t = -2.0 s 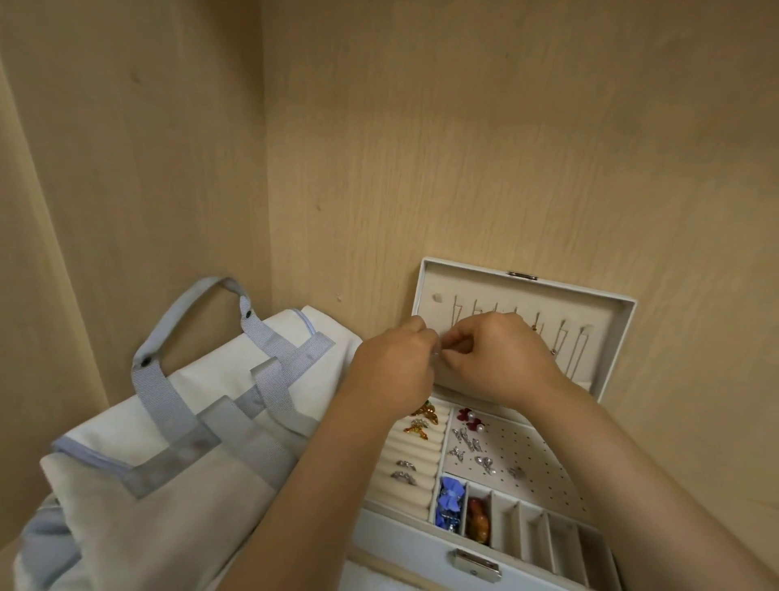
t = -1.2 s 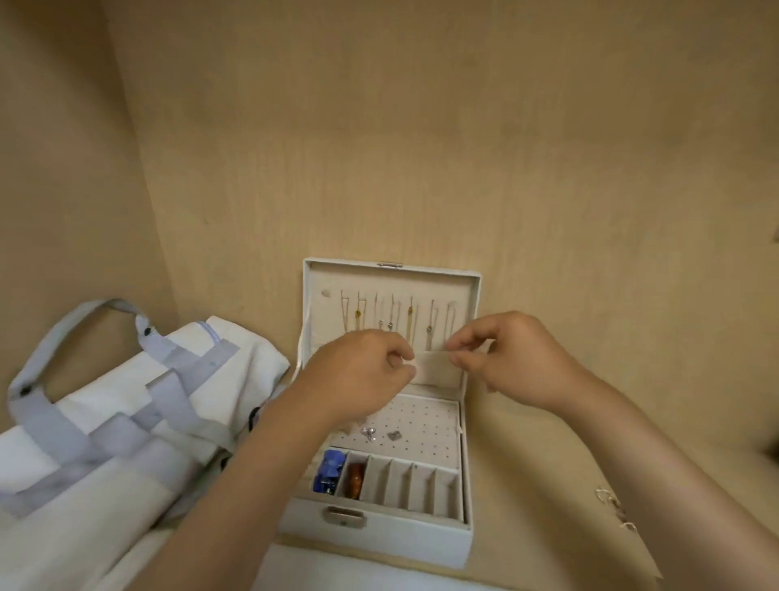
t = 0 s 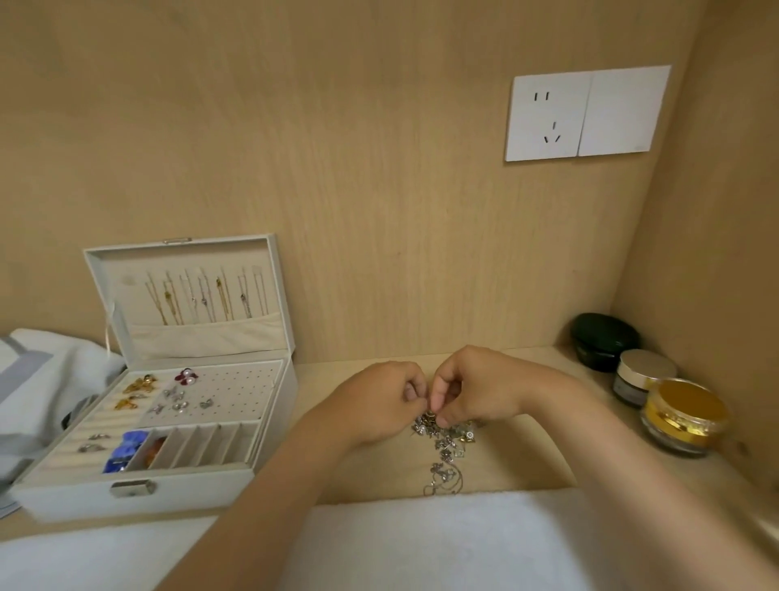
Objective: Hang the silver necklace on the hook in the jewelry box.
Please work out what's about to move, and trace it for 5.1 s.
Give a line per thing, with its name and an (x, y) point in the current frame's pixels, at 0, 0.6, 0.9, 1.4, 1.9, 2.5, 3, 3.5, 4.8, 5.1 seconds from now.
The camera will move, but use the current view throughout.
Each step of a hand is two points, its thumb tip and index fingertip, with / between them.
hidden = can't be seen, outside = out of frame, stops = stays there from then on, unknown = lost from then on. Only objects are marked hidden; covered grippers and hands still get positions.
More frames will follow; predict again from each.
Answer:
thin silver necklace: (446, 479) (449, 483) (443, 475) (429, 465) (366, 444) (253, 378) (107, 308) (110, 280) (103, 302) (96, 302)
left hand: (424, 402)/(424, 401) (440, 488)/(424, 460) (431, 449)/(430, 436) (399, 382)/(410, 394) (333, 323)/(343, 342) (172, 231)/(180, 246) (73, 261)/(79, 272) (90, 275)/(85, 300) (130, 336)/(147, 319) (135, 331)/(142, 343)
right hand: (436, 425)/(433, 414) (435, 479)/(434, 468) (428, 431)/(426, 436) (434, 346)/(431, 359) (397, 363)/(386, 365) (241, 261)/(238, 277) (121, 249)/(121, 268) (132, 263)/(137, 286) (116, 318)/(122, 338) (122, 312)/(118, 332)

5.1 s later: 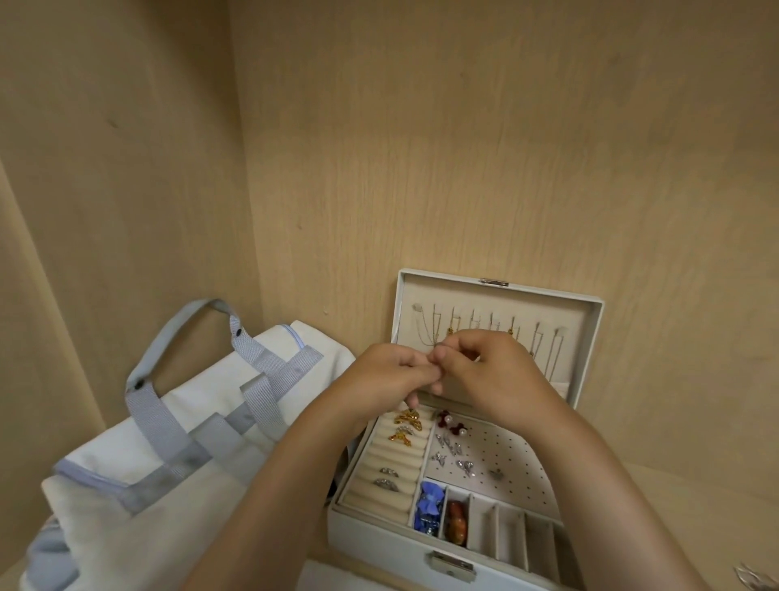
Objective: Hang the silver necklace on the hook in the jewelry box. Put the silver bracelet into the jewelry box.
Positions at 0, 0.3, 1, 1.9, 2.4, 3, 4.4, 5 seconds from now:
red flower earring: (446, 419) (446, 419) (446, 419) (446, 419) (426, 422) (457, 365) (442, 409) (456, 425)
left hand: (441, 368)/(444, 382) (432, 352)/(438, 360) (411, 367)/(426, 346) (413, 367)/(421, 347) (422, 389)/(433, 392) (459, 370)/(454, 366) (429, 398)/(438, 389) (451, 415)/(458, 407)
right hand: (437, 346)/(433, 367) (429, 380)/(421, 392) (442, 307)/(437, 331) (433, 369)/(415, 354) (426, 420)/(425, 418) (465, 357)/(456, 362) (444, 420)/(439, 415) (463, 435)/(456, 427)

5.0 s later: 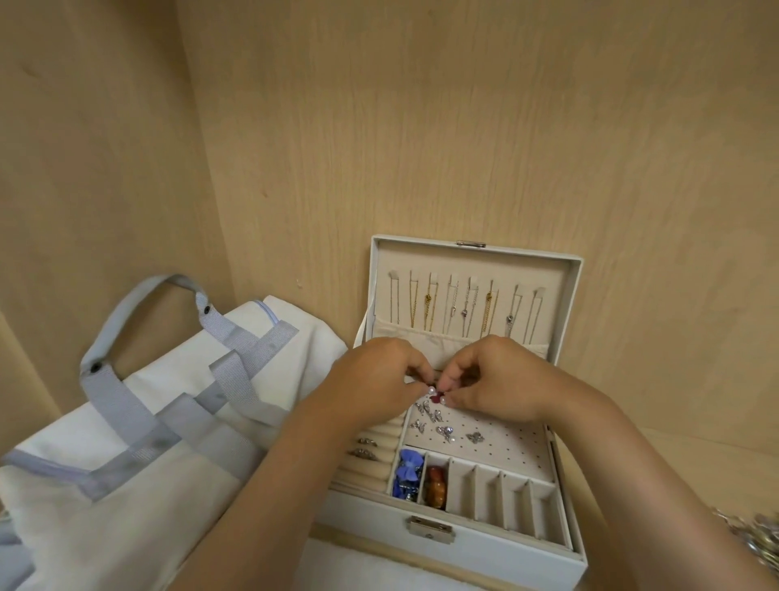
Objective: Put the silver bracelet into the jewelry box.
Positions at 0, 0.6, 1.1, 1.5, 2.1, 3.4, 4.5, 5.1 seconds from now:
white jewelry box: (456, 408) (456, 408) (456, 408) (456, 408) (456, 408) (519, 446) (548, 446) (548, 446)
red flower earring: (433, 391) (505, 427) (601, 475) stops
silver link bracelet: hidden hidden hidden (723, 522) (744, 486) (624, 520) (660, 544) (665, 568)
left hand: (430, 383)/(437, 375) (496, 383)/(501, 375) (735, 520)/(732, 501) (736, 520)/(728, 506) (759, 465)/(758, 462) (466, 466)/(420, 415) (655, 538)/(664, 519) (668, 531)/(686, 519)
right hand: (442, 401)/(435, 394) (534, 401)/(528, 401) (758, 524)/(763, 534) (742, 519)/(724, 509) (751, 467)/(751, 473) (634, 512)/(650, 538) (676, 541)/(672, 546) (723, 521)/(714, 534)

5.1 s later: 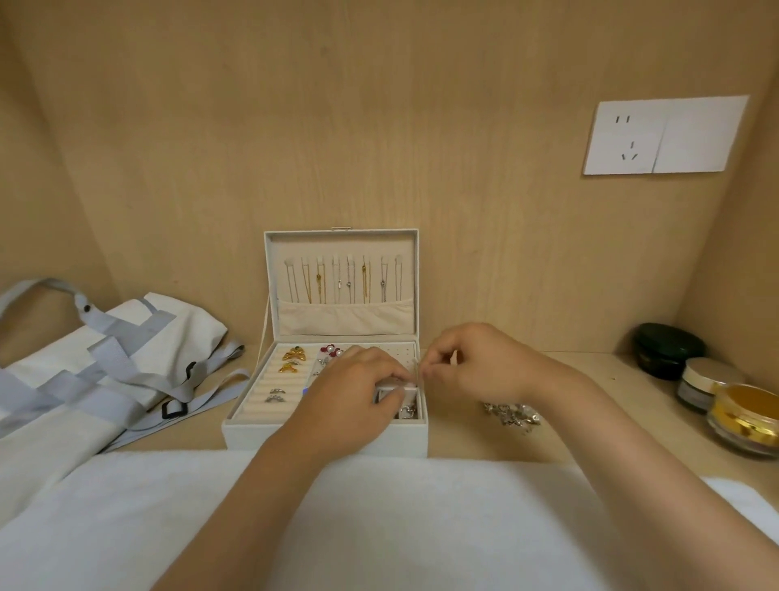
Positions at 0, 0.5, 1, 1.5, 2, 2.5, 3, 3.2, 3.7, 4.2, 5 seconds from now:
silver heart bracelet: hidden hidden hidden hidden (520, 400) (511, 372) (454, 341) (425, 343) (407, 359) (391, 357) (393, 361)
left hand: (402, 385)/(416, 377) (512, 368)/(520, 362) (506, 383)/(507, 380) (518, 349)/(518, 345) (489, 349)/(505, 357) (496, 358)/(498, 363) (406, 346)/(412, 346) (391, 354)/(398, 348) (403, 350)/(403, 337) (390, 353)/(396, 338) (388, 346)/(392, 341)
right hand: (427, 370)/(423, 379) (542, 372)/(529, 368) (525, 385)/(523, 381) (513, 336)/(517, 357) (522, 403)/(510, 391) (514, 354)/(511, 362) (454, 322)/(448, 330) (424, 324)/(418, 330) (411, 359)/(399, 343) (406, 346)/(399, 329) (411, 356)/(399, 350)

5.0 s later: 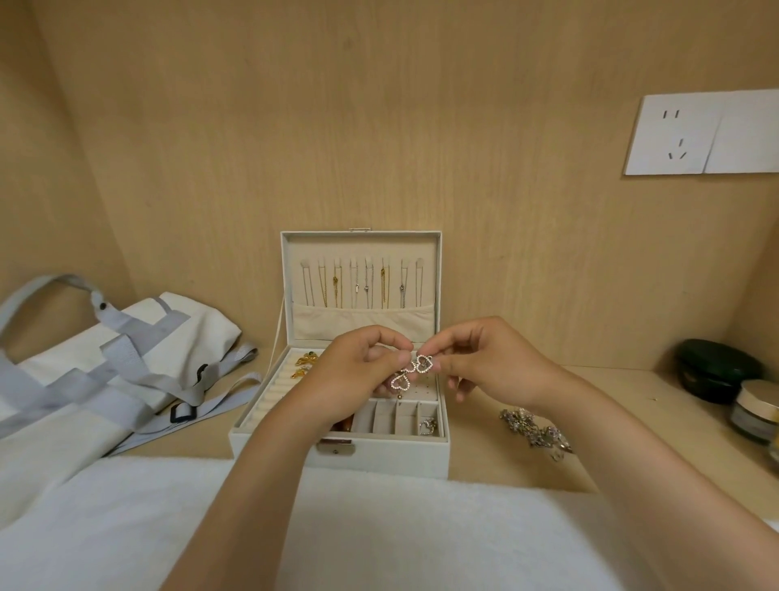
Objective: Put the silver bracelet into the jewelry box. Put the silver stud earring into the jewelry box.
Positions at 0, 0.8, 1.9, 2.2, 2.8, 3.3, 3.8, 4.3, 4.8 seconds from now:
silver heart bracelet: (411, 372) (433, 411) (428, 430) stops
small stud earring: hidden hidden (398, 379) (386, 354) (354, 315) (358, 345) (356, 354) (360, 355) (365, 355)
left hand: (407, 356)/(411, 350) (412, 394)/(420, 394) (367, 362)/(381, 349) (360, 348)/(373, 330) (354, 314)/(354, 313) (346, 349)/(357, 349) (351, 353)/(361, 348) (355, 338)/(365, 334) (516, 379)/(517, 379)
right hand: (432, 367)/(419, 359) (432, 399)/(427, 395) (404, 375)/(393, 366) (390, 358)/(382, 351) (354, 320)/(353, 312) (361, 344)/(359, 340) (362, 350)/(358, 349) (403, 328)/(392, 321) (532, 402)/(521, 402)

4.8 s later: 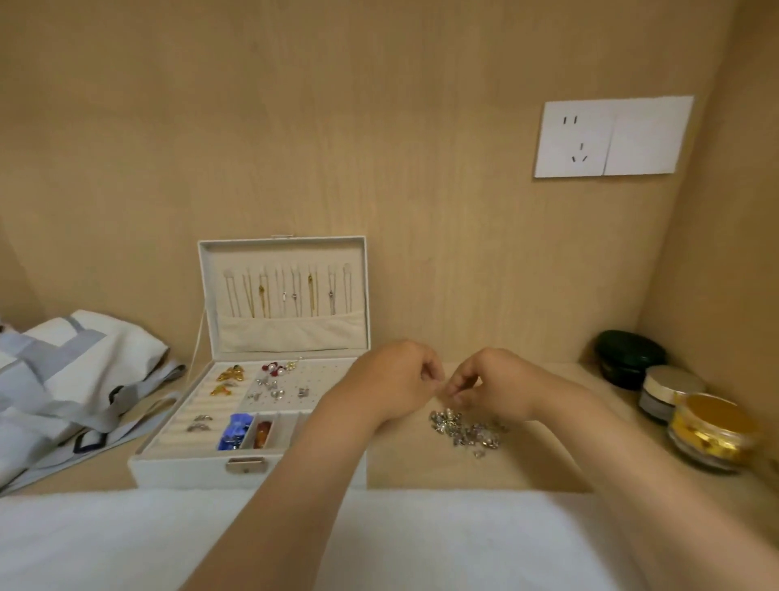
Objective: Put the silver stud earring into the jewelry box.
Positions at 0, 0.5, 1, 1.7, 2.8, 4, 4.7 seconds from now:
small silver jewelry piece: hidden hidden (453, 412) (452, 377) (423, 362) (304, 422) (297, 441)
small stud earring: hidden hidden hidden hidden (446, 404) (287, 355) (297, 362)
left hand: (440, 381)/(441, 380) (440, 410)/(440, 409) (434, 411)/(437, 412) (456, 373)/(447, 367) (432, 371)/(435, 366) (291, 428)/(286, 421) (274, 380)/(295, 357)
right hand: (459, 402)/(448, 403) (447, 410)/(443, 406) (459, 404)/(455, 407) (443, 361)/(443, 367) (449, 403)/(446, 401) (288, 351)/(287, 346) (300, 357)/(297, 356)

